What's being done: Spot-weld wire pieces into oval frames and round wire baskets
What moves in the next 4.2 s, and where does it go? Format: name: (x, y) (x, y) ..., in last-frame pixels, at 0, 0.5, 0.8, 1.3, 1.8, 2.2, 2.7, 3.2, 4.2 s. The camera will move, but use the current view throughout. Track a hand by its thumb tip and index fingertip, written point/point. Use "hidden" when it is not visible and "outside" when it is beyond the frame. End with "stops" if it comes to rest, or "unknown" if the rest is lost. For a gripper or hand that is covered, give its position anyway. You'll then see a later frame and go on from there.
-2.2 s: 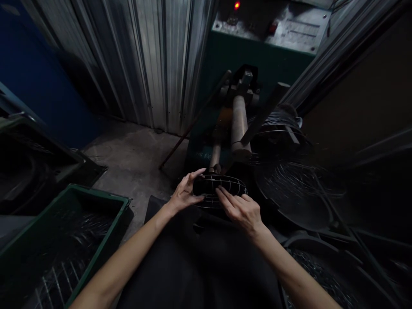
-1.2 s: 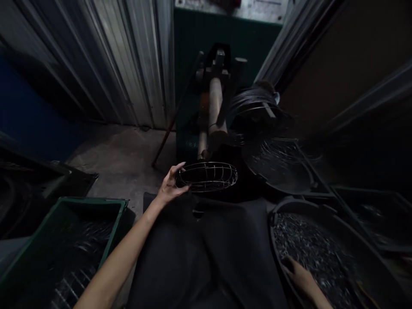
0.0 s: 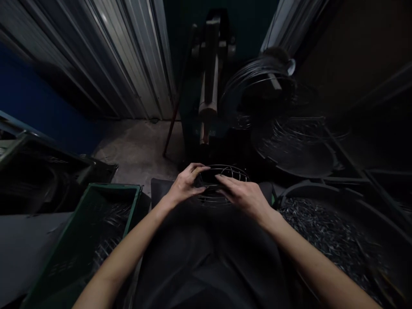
round wire basket: (222, 185) (209, 166) (207, 160) (205, 155) (206, 155) (205, 154) (204, 165) (203, 163) (207, 162)
left hand: (207, 187)/(211, 169) (195, 171)/(199, 153) (193, 166)/(197, 149) (193, 163)/(196, 146) (193, 158)/(196, 143) (190, 163)/(186, 143) (191, 171)/(186, 153) (191, 173)/(188, 156) (194, 168)/(198, 150)
right hand: (223, 186)/(216, 176) (217, 168)/(204, 165) (214, 164)/(203, 162) (214, 160)/(203, 159) (210, 156)/(203, 156) (289, 204)/(290, 202) (298, 248)/(300, 253) (283, 210)/(282, 206) (214, 164)/(202, 161)

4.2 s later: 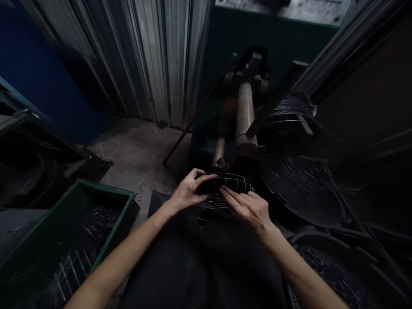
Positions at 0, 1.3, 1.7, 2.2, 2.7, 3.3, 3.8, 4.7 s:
round wire basket: (224, 191) (218, 185) (213, 221) (224, 220) (221, 205) (223, 188) (222, 182) (221, 195)
left hand: (207, 194)/(216, 176) (197, 193)/(195, 170) (196, 220)/(197, 203) (205, 218)/(208, 202) (203, 204)/(213, 186) (207, 190)/(215, 173) (206, 181)/(215, 166) (203, 201)/(202, 181)
right hand: (231, 196)/(218, 190) (300, 300)/(302, 299) outside (235, 232)/(227, 225) (231, 206)/(217, 201) (230, 194)/(218, 188) (229, 188)/(217, 181) (301, 299)/(301, 304)

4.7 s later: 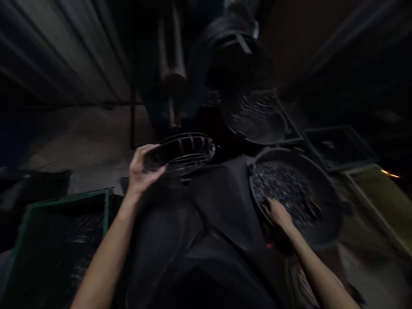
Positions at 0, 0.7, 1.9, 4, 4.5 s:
left hand: (166, 168)/(156, 150) (170, 168)/(169, 152) (169, 155)/(166, 137) (161, 166)/(160, 147) (169, 166)/(175, 147)
right hand: (261, 199)/(261, 202) (225, 179)/(222, 176) (189, 149)/(175, 150) unknown

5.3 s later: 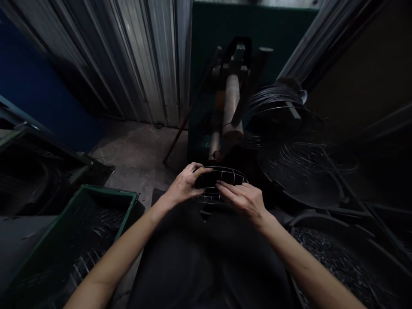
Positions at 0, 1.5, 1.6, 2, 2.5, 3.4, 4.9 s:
round wire basket: (221, 185) (215, 173) (214, 173) (218, 180) (219, 181) (221, 187) (219, 173)
left hand: (203, 187)/(212, 170) (199, 179)/(198, 156) (199, 178)/(197, 155) (199, 186)/(202, 167) (202, 186)/(207, 167) (202, 190)/(214, 172) (201, 177)/(211, 160)
right hand: (225, 189)/(216, 186) (241, 192)/(235, 183) (249, 198)/(244, 186) (302, 288)/(299, 289) (317, 263)/(316, 260) (230, 194)/(218, 186) (224, 179)/(215, 176)

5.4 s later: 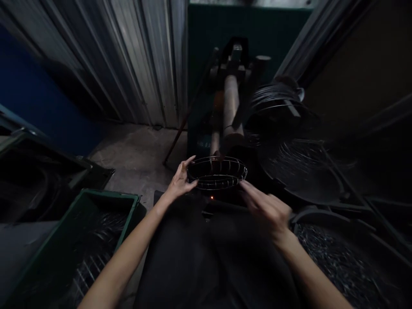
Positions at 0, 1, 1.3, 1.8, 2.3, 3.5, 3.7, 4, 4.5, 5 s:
round wire basket: (217, 173) (222, 186) (225, 188) (224, 189) (223, 186) (225, 179) (225, 176) (225, 178) (225, 178) (225, 171)
left hand: (200, 178)/(196, 154) (204, 191)/(204, 173) (209, 190)/(213, 175) (211, 192)/(217, 176) (210, 189)/(216, 174) (209, 182)/(215, 167) (209, 180)/(214, 165) (209, 181)/(214, 166) (210, 180)/(214, 165) (209, 175)/(213, 159)
right hand: (253, 197)/(246, 184) (310, 266)/(304, 251) (262, 236)/(259, 229) (231, 191)/(220, 185) (227, 190)/(220, 184) (225, 182)/(221, 178) (226, 179)/(221, 176) (225, 180)/(220, 177) (226, 179)/(222, 175) (225, 174)/(221, 171)

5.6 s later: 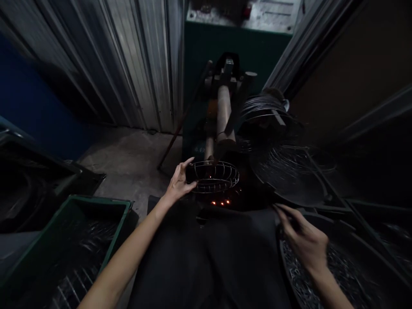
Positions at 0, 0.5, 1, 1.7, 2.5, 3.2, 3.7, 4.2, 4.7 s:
round wire basket: (212, 177) (213, 192) (218, 192) (215, 191) (213, 178) (208, 178) (212, 190) (218, 200) (217, 189)
left hand: (194, 182)/(191, 159) (197, 194)/(195, 174) (201, 194)/(208, 179) (199, 193)/(205, 176) (199, 181)/(205, 165) (192, 183)/(185, 163) (197, 195)/(196, 176) (203, 199)/(210, 184) (204, 190)/(206, 175)
right hand: (277, 216)/(275, 208) (306, 294)/(300, 293) (283, 238)/(282, 234) (220, 194)/(210, 190) (220, 182)/(208, 180) (301, 277)/(303, 281) (306, 264)/(308, 262) (217, 201)/(211, 190) (221, 190)/(209, 186)

